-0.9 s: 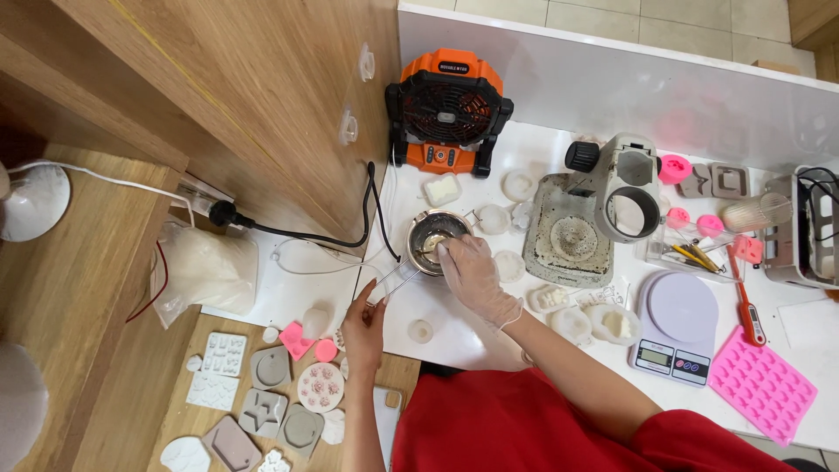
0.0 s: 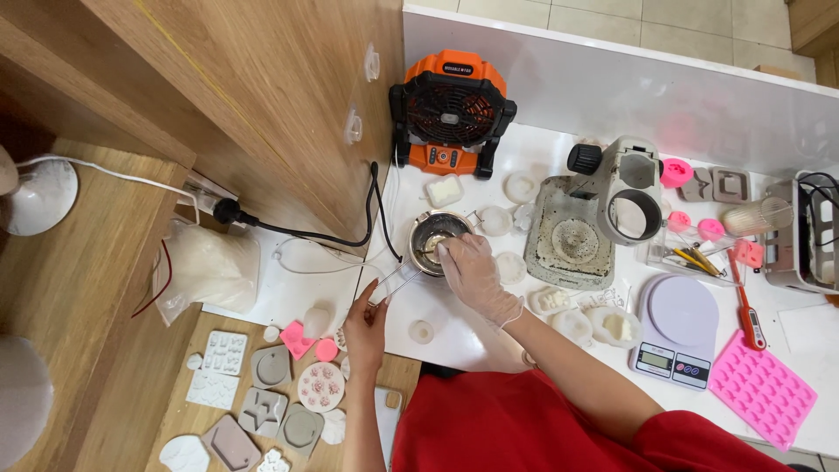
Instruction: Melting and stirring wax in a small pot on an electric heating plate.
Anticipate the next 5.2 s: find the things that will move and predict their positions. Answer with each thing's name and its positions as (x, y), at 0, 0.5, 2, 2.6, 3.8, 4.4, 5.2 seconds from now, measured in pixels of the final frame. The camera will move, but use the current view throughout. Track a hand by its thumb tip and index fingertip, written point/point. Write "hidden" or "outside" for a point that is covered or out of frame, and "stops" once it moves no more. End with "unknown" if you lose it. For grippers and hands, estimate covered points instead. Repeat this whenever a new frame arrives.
left hand: (387, 303)/(377, 283) (387, 302)/(377, 283) (380, 293)/(369, 276) (377, 287)/(366, 269) (375, 285)/(364, 267) stops

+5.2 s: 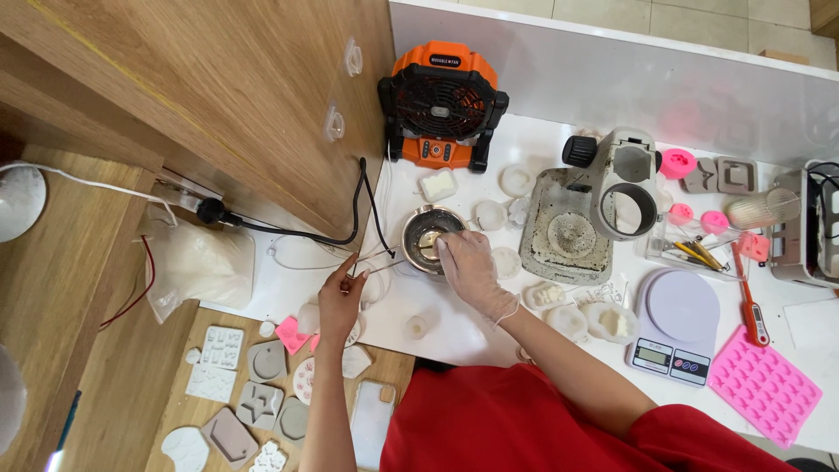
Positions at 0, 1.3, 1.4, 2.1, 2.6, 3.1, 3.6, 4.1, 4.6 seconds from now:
right hand: (440, 242)/(438, 251) (437, 250)/(435, 256) (438, 249)/(436, 256) (436, 249)/(435, 254) (440, 245)/(439, 253) (437, 248)/(434, 256) (437, 252)/(435, 256) (441, 253)/(439, 261) (440, 261)/(440, 256)

